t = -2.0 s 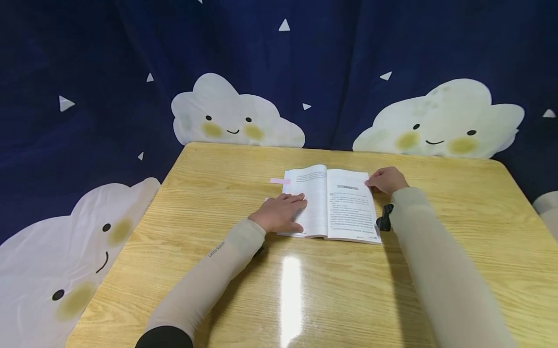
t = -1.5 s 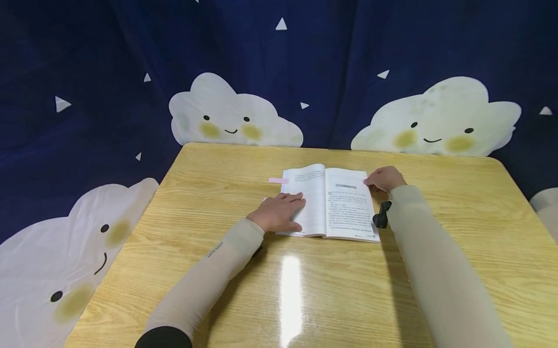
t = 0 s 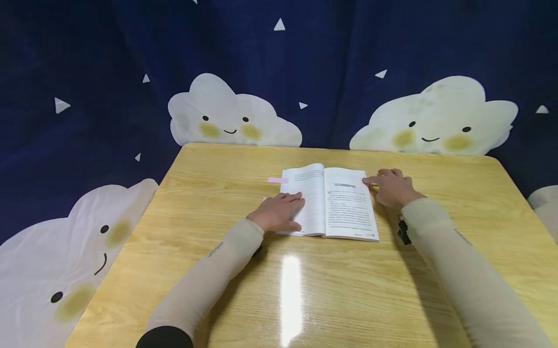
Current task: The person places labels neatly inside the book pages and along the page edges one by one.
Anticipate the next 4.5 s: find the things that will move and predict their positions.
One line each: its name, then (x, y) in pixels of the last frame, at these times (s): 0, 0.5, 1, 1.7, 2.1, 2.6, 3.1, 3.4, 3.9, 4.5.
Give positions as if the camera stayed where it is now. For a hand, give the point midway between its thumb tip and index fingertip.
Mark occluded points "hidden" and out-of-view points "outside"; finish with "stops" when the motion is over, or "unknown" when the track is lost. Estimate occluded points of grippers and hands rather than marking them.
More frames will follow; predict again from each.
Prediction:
right hand: (374, 184) (373, 184) (372, 184) (374, 187) (376, 187) (373, 187) (392, 186) (406, 187) (412, 198) (423, 217)

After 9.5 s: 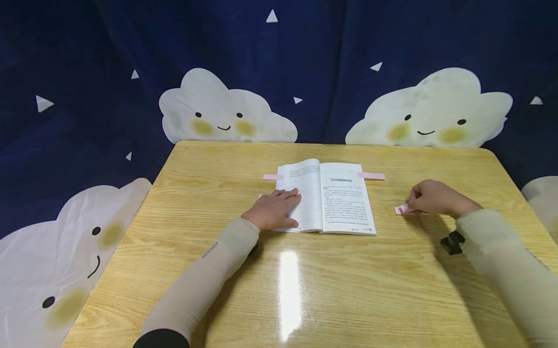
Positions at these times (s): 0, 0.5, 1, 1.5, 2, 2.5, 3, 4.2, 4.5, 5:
pink sticky label strip: (405, 208) (405, 207) (405, 207) (405, 208) (406, 208) (402, 202) (392, 196) (368, 195) stops
pad of pink sticky labels: (405, 212) (405, 211) (405, 211) (406, 213) (408, 214) (420, 211) stops
right hand: (410, 208) (410, 208) (410, 208) (412, 208) (413, 208) (407, 200) (392, 196) (370, 196) stops

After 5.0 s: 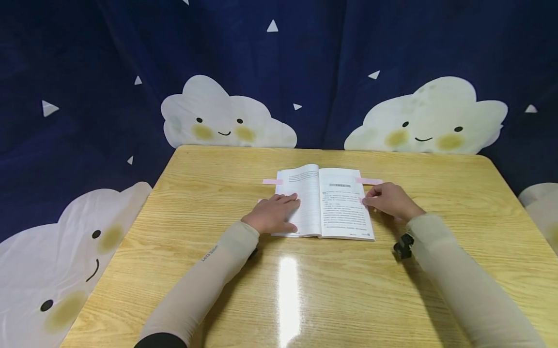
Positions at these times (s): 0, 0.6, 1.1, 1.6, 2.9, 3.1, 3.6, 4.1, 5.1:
right hand: (367, 203) (367, 204) (369, 199) (368, 204) (373, 209) (371, 209) (369, 206) (369, 205) (408, 200)

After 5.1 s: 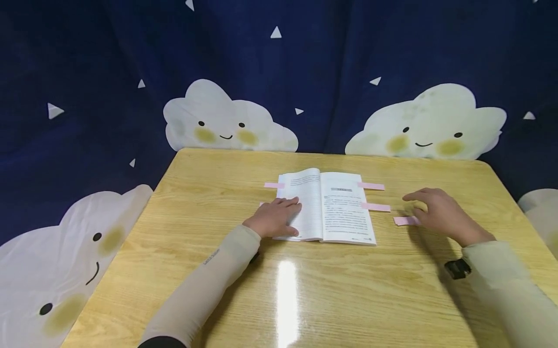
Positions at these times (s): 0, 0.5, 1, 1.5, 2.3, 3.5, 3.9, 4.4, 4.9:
pad of pink sticky labels: (407, 220) (407, 220) (410, 223) (405, 219) (404, 220) (399, 216) (398, 216) (394, 217) (392, 216)
right hand: (409, 204) (423, 212) (415, 222) (413, 222) (415, 221) (416, 220) (411, 220) (408, 219) (406, 218)

